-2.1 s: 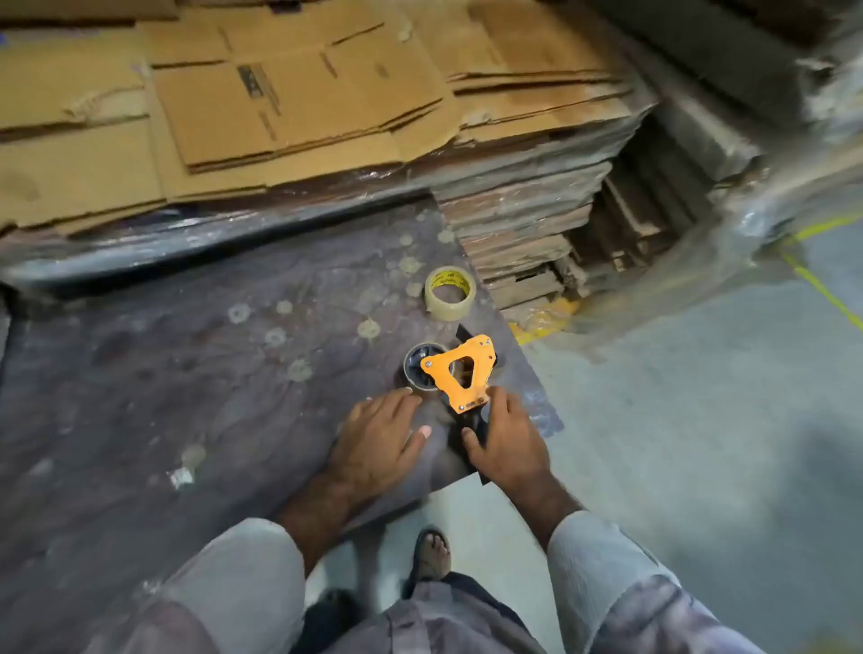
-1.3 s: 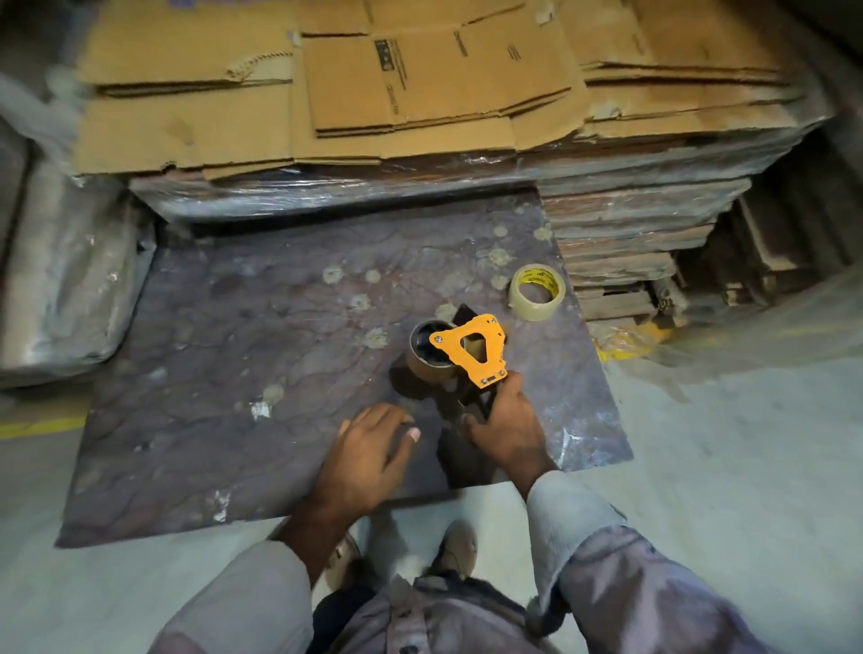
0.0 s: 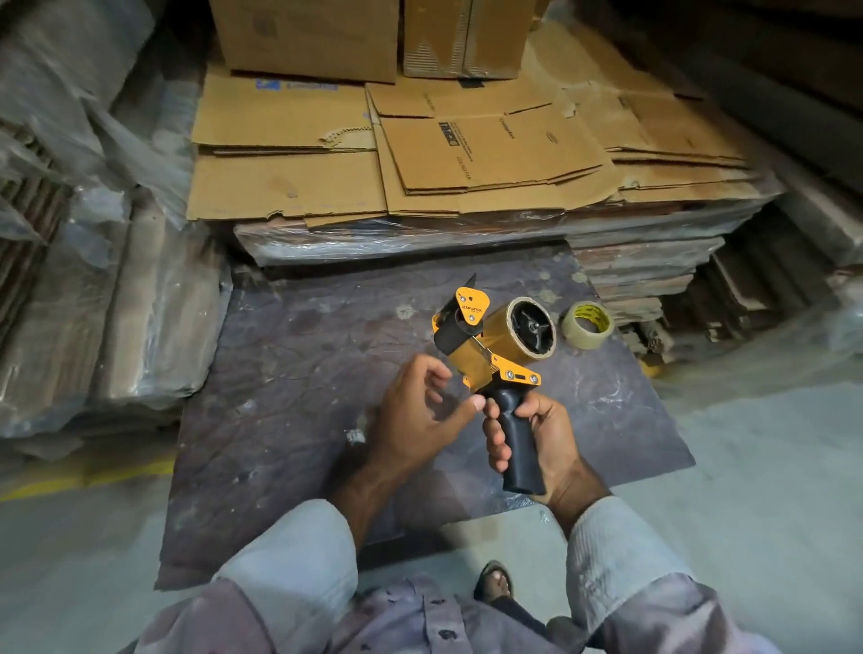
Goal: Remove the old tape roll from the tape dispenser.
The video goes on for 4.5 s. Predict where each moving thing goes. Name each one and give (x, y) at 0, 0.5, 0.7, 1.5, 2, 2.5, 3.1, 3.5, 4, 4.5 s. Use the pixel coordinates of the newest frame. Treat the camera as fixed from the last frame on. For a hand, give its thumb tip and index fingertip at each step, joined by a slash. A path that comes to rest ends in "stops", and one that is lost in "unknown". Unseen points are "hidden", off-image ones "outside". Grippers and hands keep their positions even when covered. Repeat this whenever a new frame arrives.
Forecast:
orange and black tape dispenser: (498, 369) (538, 356) (558, 356) (537, 362) (537, 368) (527, 401) (543, 398) (545, 401) (517, 419) (514, 420)
thin brown tape roll: (522, 330) (557, 319) (575, 318) (557, 316) (549, 333) (541, 375) (551, 371) (556, 367) (521, 376) (522, 374)
left hand: (478, 399)/(448, 380) (536, 369)/(523, 367) (535, 363)/(531, 366) (508, 357)/(514, 375) (505, 372)/(510, 386) (511, 430)/(492, 412) (516, 416)/(514, 403) (508, 405)/(510, 405) (466, 436)/(472, 422) (478, 429)/(478, 425)
right hand: (511, 411)/(488, 417) (545, 394)/(526, 403) (544, 377)/(545, 401) (529, 411)/(532, 409) (536, 421)/(535, 418) (524, 444)/(530, 444) (538, 444)/(544, 443) (540, 438)/(544, 444) (521, 447)/(536, 441) (510, 433)/(503, 414)

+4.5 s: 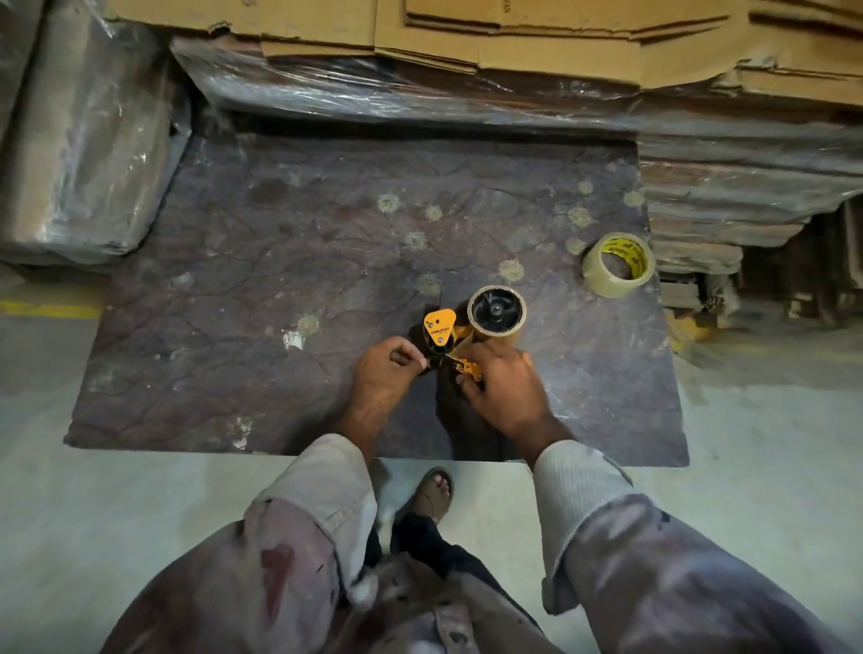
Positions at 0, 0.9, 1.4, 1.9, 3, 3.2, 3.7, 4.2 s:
orange and black tape dispenser: (472, 364) (484, 349) (468, 358) (465, 365) (466, 368) (464, 364) (460, 370) (459, 370)
left hand: (426, 365)/(425, 361) (445, 327)/(441, 323) (422, 337)/(417, 335) (423, 349)/(418, 347) (492, 302)/(481, 297) (504, 303)/(470, 314) (479, 322)/(466, 317) (493, 315)/(466, 309)
right hand: (461, 379)/(462, 354) (474, 348)/(472, 330) (463, 372)/(458, 356) (478, 378)/(493, 365) (505, 317)/(506, 328) (498, 318)/(500, 326) stops

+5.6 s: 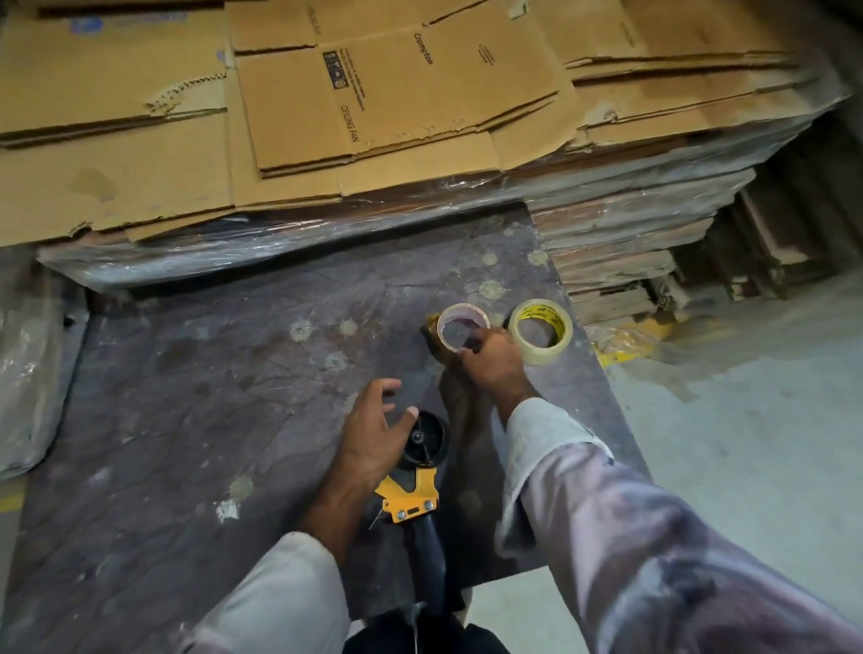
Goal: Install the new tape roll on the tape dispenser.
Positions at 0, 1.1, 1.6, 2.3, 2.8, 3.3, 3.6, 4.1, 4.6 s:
clear tape roll with yellow core: (539, 330) (445, 393) (340, 493) (356, 516) (379, 459) (422, 412) (419, 426) stops
left hand: (413, 406)/(401, 385) (408, 416)/(399, 366) (278, 501)/(278, 502) (294, 556)/(278, 546) (308, 526)/(319, 460) (370, 461)/(361, 462) (412, 490)/(379, 464) (392, 466)/(383, 468) (391, 464)/(380, 461)
right hand: (460, 356)/(465, 347) (443, 423)/(451, 390) (317, 551)/(323, 507) (323, 590)/(334, 542) (376, 525)/(385, 476) (426, 466)/(434, 450) (415, 478)/(432, 456) (419, 481)/(431, 444) (419, 477)/(420, 382)

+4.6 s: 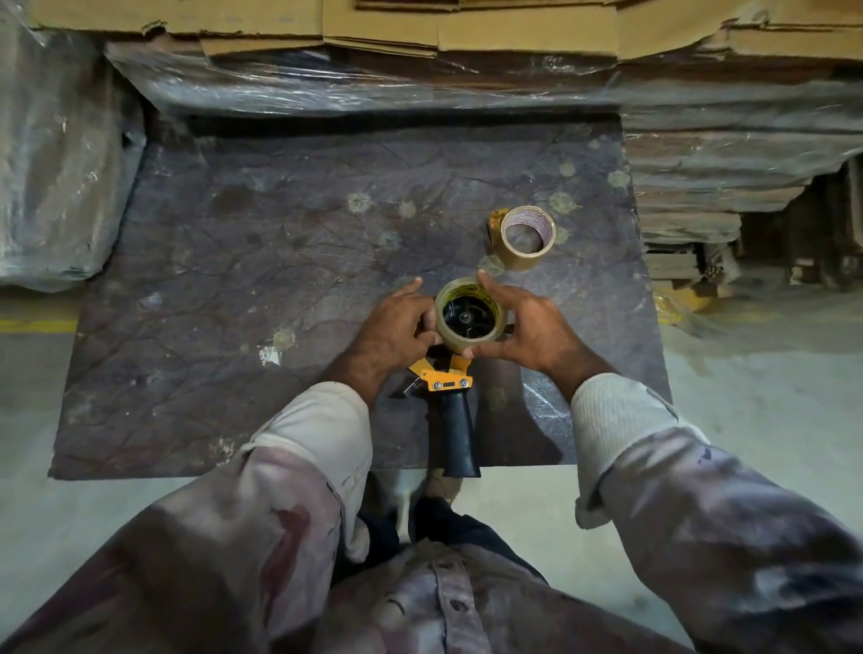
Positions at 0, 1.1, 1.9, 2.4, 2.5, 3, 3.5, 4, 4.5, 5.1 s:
orange and black tape dispenser: (446, 376) (446, 376) (439, 375) (439, 379) (439, 379) (440, 379) (443, 356) (443, 336) (457, 328) (478, 322)
clear tape roll with yellow core: (469, 316) (475, 327) (475, 330) (466, 327) (463, 326) (461, 328) (461, 304) (465, 288) (477, 292) (489, 293)
left hand: (435, 342)/(428, 335) (466, 357)/(458, 293) (451, 356)/(436, 343) (422, 350)/(418, 355) (419, 353)/(418, 357) (421, 357)/(415, 358) (423, 341)/(415, 346) (406, 336)/(401, 342) (407, 341)/(404, 347) (428, 281)/(418, 283)
right hand: (463, 356)/(480, 272) (468, 365)/(493, 295) (469, 356)/(510, 301) (475, 355)/(508, 305) (475, 366)/(513, 339) (432, 420)/(461, 389) (436, 381)/(461, 371) (441, 361)/(466, 363) (450, 350)/(469, 360) (465, 360)/(476, 366)

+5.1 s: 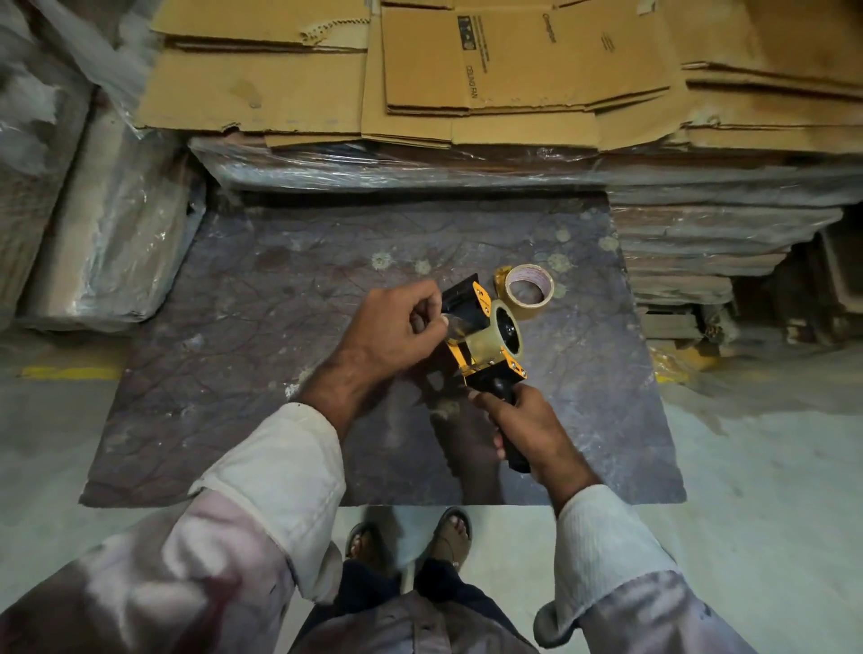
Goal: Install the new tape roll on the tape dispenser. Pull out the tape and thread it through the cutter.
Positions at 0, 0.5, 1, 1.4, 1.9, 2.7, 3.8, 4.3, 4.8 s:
orange and black tape dispenser: (485, 361) (489, 346) (518, 342) (502, 340) (519, 349) (509, 354) (491, 361) (467, 386) (475, 372)
clear tape roll with yellow core: (495, 334) (488, 333) (517, 328) (499, 332) (513, 337) (503, 343) (505, 318) (480, 347) (491, 343)
left hand: (443, 318)/(434, 320) (474, 296)/(466, 283) (501, 320)/(493, 314) (487, 237)/(483, 233) (548, 296)/(535, 282) (508, 225)/(504, 215) (436, 280)/(450, 266) (415, 279)/(420, 288) (407, 307)/(411, 308)
right hand: (474, 394)/(484, 400) (485, 393)/(485, 407) (503, 387)/(500, 398) (494, 398)/(496, 410) (503, 401)/(501, 414) (498, 408)/(499, 423) (474, 388)/(508, 343) (471, 428)/(489, 386) (475, 393)/(496, 370)

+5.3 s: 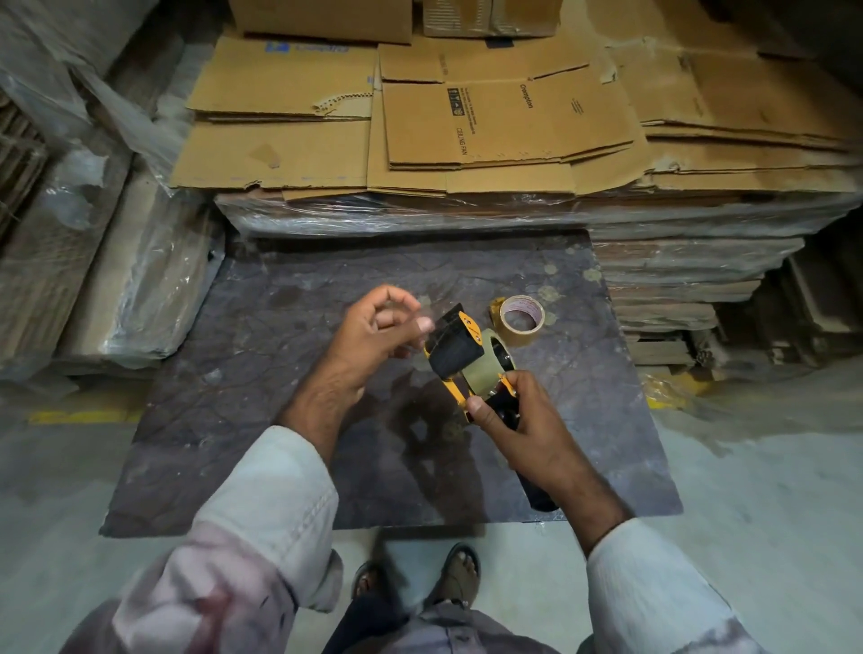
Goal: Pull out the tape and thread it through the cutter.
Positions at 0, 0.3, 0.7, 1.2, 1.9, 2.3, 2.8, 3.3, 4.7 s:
orange and black tape dispenser: (476, 384) (469, 382) (474, 384) (475, 386) (481, 413) (511, 428) (499, 416) (501, 417) (445, 350)
clear tape roll with yellow core: (488, 361) (477, 364) (481, 365) (481, 372) (493, 375) (517, 374) (519, 375) (513, 372) (390, 355)
left hand: (429, 324)/(418, 309) (441, 312)/(431, 294) (438, 314)/(424, 305) (453, 320)/(435, 295) (431, 352)/(440, 335) (439, 324)/(434, 343) (433, 393)/(431, 403) (439, 393)/(437, 402) (392, 340)/(386, 353)
right hand: (472, 401)/(489, 386) (478, 398)/(481, 387) (485, 402)/(485, 389) (479, 393)/(492, 402) (474, 442)/(499, 422) (521, 457)/(528, 418) (501, 436)/(516, 417) (512, 438)/(529, 431) (480, 404)/(476, 397)

